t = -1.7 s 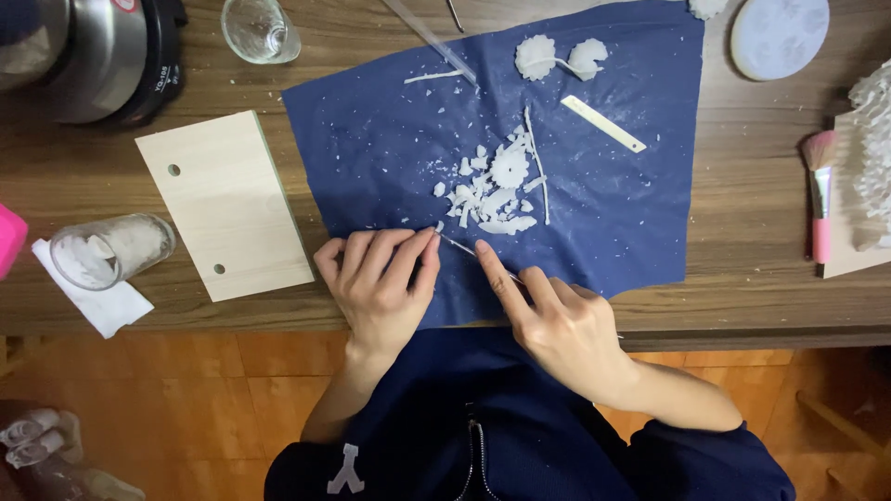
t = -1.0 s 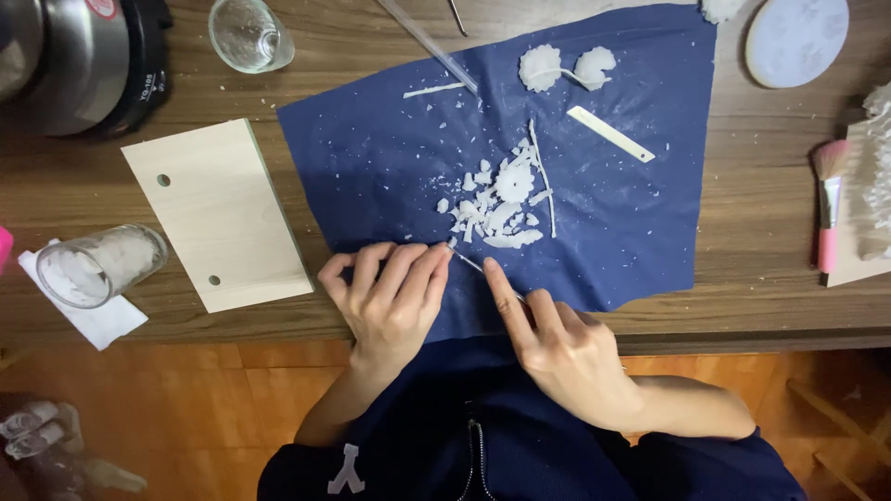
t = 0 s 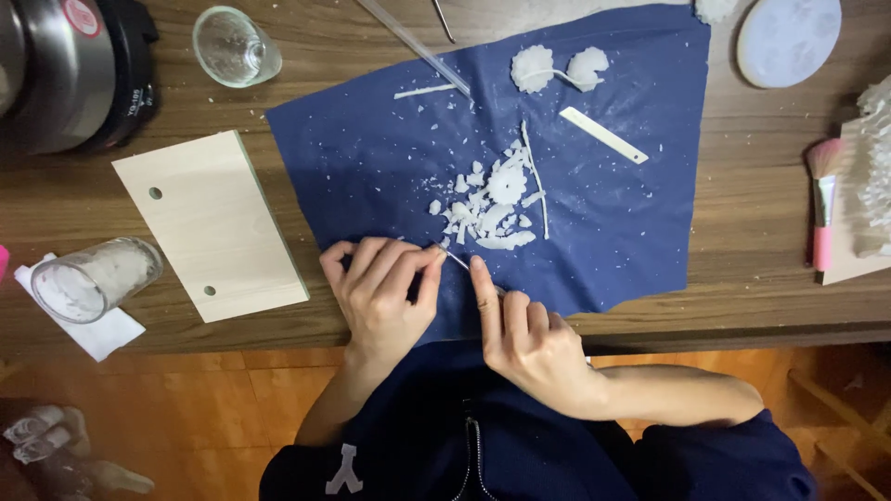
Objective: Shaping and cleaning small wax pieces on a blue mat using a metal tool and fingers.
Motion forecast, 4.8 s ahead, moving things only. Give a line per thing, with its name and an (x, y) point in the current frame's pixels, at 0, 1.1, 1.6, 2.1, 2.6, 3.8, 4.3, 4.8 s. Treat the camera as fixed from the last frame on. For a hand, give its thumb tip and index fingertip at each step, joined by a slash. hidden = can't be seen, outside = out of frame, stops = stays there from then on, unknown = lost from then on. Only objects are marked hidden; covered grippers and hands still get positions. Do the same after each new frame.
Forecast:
thin metal carving tool: (464, 264) (481, 270) (485, 269) (466, 271) (464, 266) (467, 256) (481, 268) (464, 271)
small white wax piece: (443, 245) (425, 267) (439, 259) (441, 251) stops
left hand: (442, 246)/(434, 264) (420, 269)/(422, 273) (434, 262)/(437, 265) (431, 249)/(435, 263) stops
right hand: (517, 300)/(477, 257) (542, 304)/(498, 263) (540, 307)/(497, 262) (525, 305)/(482, 272) (538, 306)/(478, 268) (520, 293)/(482, 251) (540, 310)/(494, 264) (520, 306)/(476, 274)

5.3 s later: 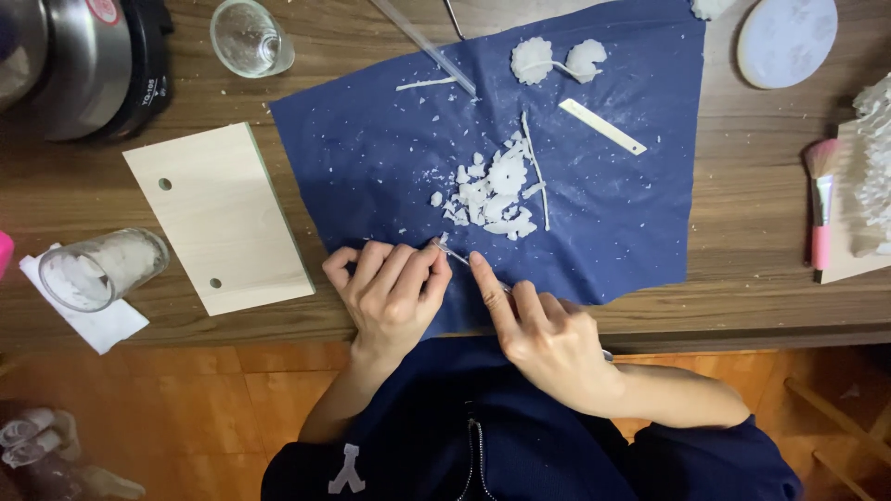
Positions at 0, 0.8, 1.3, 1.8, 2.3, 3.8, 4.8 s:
thin metal carving tool: (464, 260) (465, 255) (484, 239) (484, 263) (474, 263) (489, 244) (470, 257)
small white wax piece: (443, 239) (446, 239) (444, 259) (451, 242) stops
left hand: (430, 238)/(436, 258) (432, 237)/(436, 252) (434, 263)/(441, 258) (440, 242)/(446, 254) stops
right hand: (534, 293)/(476, 256) (512, 283)/(478, 249) (548, 279)/(500, 238) (542, 305)/(497, 259) (524, 293)/(488, 257) (546, 282)/(502, 237) (509, 287)/(486, 250)

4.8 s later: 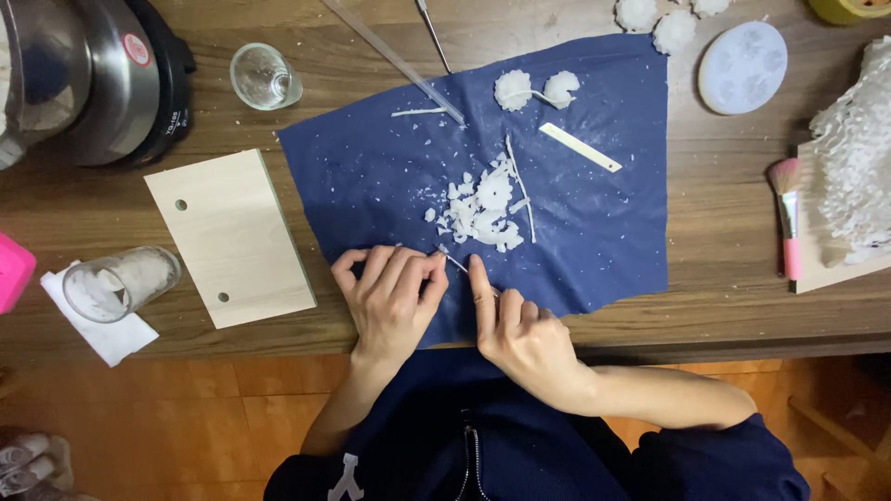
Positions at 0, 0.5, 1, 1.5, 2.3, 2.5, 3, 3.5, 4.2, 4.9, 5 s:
thin metal carving tool: (462, 269) (460, 268) (463, 261) (467, 267) (463, 275) (461, 275) (456, 269) (460, 268) (464, 274) (493, 264) (493, 266)
left hand: (436, 252)/(433, 275) (436, 251)/(432, 266) (434, 256)/(433, 265) (418, 253)/(416, 261) (431, 260)/(433, 269) (429, 258)/(432, 270) (431, 258)/(433, 265) (429, 255)/(431, 265) (432, 259)/(434, 270) (432, 258)/(434, 260) (444, 261)/(447, 259)
right hand: (499, 297)/(477, 261) (505, 292)/(475, 260) (509, 296)/(478, 256) (513, 305)/(478, 258) (512, 307)/(471, 265) (509, 306)/(471, 266) (494, 297)/(464, 260) (507, 295)/(466, 257) (503, 303)/(475, 268) (554, 303)/(509, 261) (553, 307)/(508, 264)

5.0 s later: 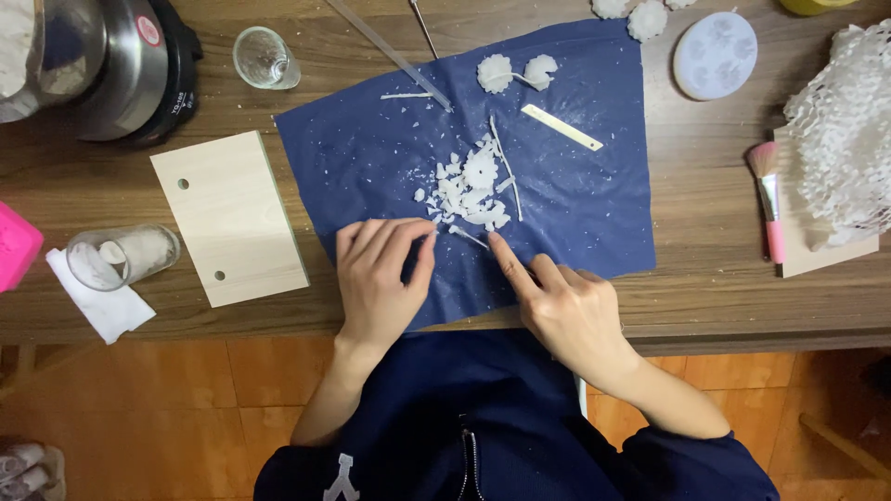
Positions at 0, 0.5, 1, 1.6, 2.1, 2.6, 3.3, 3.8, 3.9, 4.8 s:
thin metal carving tool: (480, 242) (489, 259) (508, 264) (513, 268) (514, 284) (476, 272) (458, 264) stops
elongated white wax sliver: hidden hidden hidden hidden (440, 220) (412, 241) (420, 239) stops
left hand: (432, 235)/(435, 231) (437, 234)/(442, 232) (457, 214)/(455, 198) (459, 213)/(456, 184) (428, 212)/(440, 202) (411, 245)/(390, 235) (410, 240)/(413, 252) (412, 234)/(411, 250) stops
right hand: (540, 282)/(494, 239) (541, 291)/(505, 254) (548, 288)/(521, 253) (548, 284)/(523, 253) (544, 299)/(536, 281) (499, 286)/(497, 280) (497, 283)/(471, 251) (516, 288)/(470, 246) (511, 286)/(470, 246) (496, 282)/(473, 249)

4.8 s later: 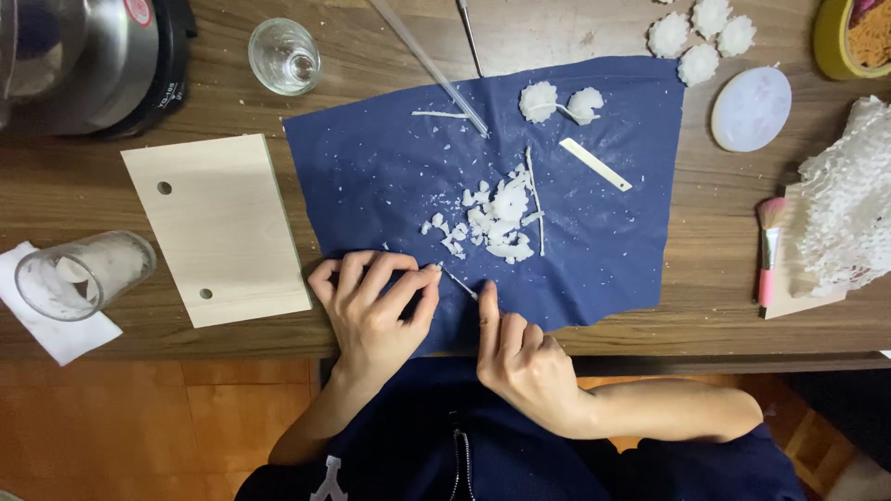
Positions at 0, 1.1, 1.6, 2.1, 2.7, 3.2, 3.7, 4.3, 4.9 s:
thin metal carving tool: (471, 292) (468, 294) (465, 293) (464, 292) (484, 296) (477, 293) (470, 285) (458, 268) (474, 282)
left hand: (431, 260)/(429, 285) (434, 261)/(428, 282) (431, 259)/(426, 283) (435, 272)/(436, 278) (442, 270)/(439, 280) (438, 267)/(440, 283) (568, 433)/(587, 334) (564, 394)/(555, 345) (446, 280)/(437, 270)
right hand: (515, 320)/(492, 281) (524, 326)/(489, 282) (494, 310)/(485, 281) (496, 320)/(484, 282) (530, 334)/(501, 285) (520, 323)/(491, 282) (512, 315)/(494, 287) (513, 317)/(511, 307) (523, 322)/(495, 277)

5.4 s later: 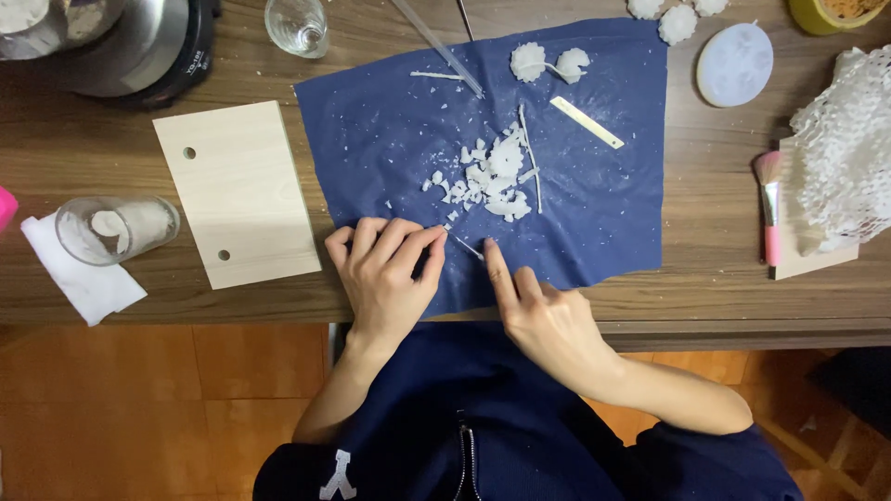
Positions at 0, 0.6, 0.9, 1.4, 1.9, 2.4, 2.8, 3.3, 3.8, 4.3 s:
thin metal carving tool: (476, 253) (454, 241) (454, 246) (453, 246) (453, 242) (477, 256) (478, 248) (473, 251) (450, 244) (451, 251)
left hand: (439, 228)/(441, 235) (535, 352)/(531, 265) (552, 353)/(541, 291) (541, 339)/(536, 289) (528, 343)/(523, 275) (451, 244)/(443, 236) (441, 232)/(442, 237) (443, 228)/(445, 237) (538, 349)/(542, 266) (544, 328)/(530, 286)
right hand: (527, 292)/(493, 243) (509, 306)/(506, 302) (514, 313)/(518, 321) (515, 310)/(517, 312) (507, 310)/(503, 295) (520, 297)/(490, 245) (522, 287)/(491, 235) (516, 289)/(487, 240) (509, 314)/(503, 299) (514, 315)/(508, 325)

